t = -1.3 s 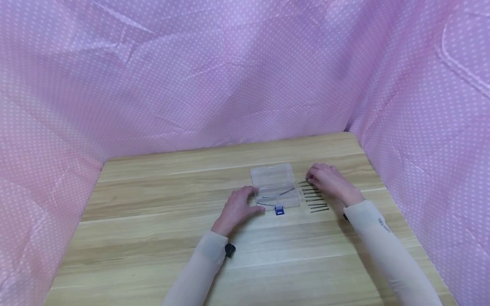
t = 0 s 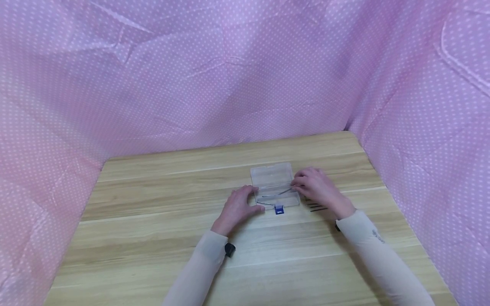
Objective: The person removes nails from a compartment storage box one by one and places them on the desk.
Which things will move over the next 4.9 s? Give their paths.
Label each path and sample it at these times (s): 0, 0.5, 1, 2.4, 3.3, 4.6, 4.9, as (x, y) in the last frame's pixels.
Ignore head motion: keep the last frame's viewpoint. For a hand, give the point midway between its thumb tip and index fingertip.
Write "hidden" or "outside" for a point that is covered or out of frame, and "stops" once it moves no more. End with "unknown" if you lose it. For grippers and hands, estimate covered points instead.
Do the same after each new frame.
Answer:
right hand: (292, 189) (288, 191) (286, 193) (285, 192) (288, 193) (279, 194) (272, 195)

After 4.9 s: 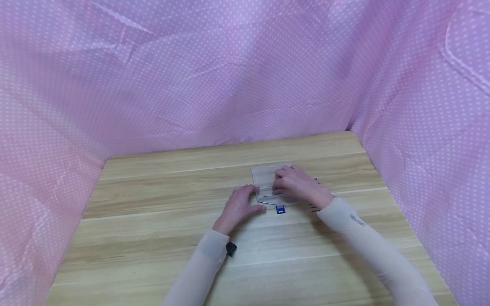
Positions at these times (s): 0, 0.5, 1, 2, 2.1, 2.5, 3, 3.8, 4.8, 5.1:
thin dark metal nail: (271, 196) (272, 194) (275, 193) (277, 194) (277, 194) (276, 195) (278, 194) (282, 191) (300, 176) (304, 174)
right hand: (273, 194) (272, 195) (273, 195) (276, 194) (276, 195) (276, 197) (275, 194) (285, 193) (304, 177) (308, 175)

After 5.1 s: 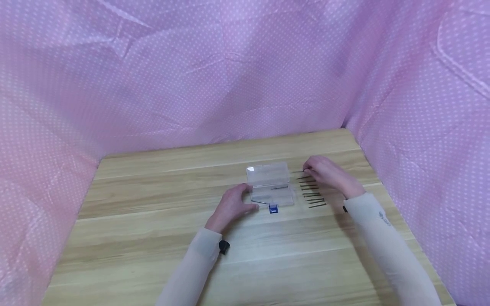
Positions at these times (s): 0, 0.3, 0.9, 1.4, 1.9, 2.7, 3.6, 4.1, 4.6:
right hand: (305, 172) (307, 171) (306, 173) (306, 172) (307, 172) (294, 187) (284, 196) stops

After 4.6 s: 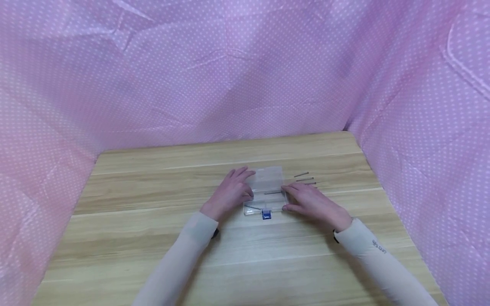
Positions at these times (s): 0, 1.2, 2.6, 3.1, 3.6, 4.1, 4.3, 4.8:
thin dark metal nail: hidden (256, 198) (254, 192) (246, 190) (233, 188) (222, 190) (217, 191) (214, 195)
left hand: (250, 200) (252, 200) (246, 194) (240, 192) (227, 191) (217, 193) (213, 193) (208, 197)

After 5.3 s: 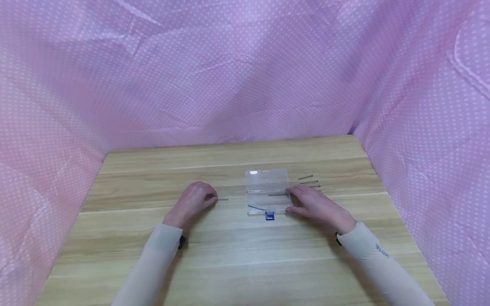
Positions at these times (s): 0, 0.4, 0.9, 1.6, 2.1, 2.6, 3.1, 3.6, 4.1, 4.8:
left hand: (213, 199) (212, 201) (216, 202) (234, 197) (250, 202) (258, 205) stops

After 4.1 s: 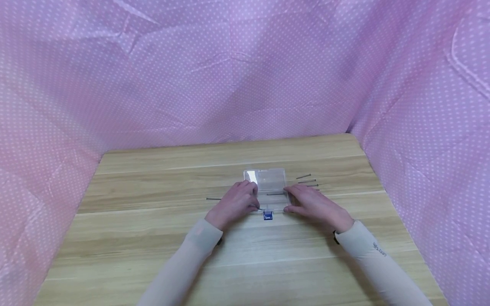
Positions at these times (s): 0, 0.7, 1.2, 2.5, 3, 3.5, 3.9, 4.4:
left hand: (257, 210) (255, 208) (259, 211) (254, 206) (248, 202) (248, 202) (255, 208) (257, 207)

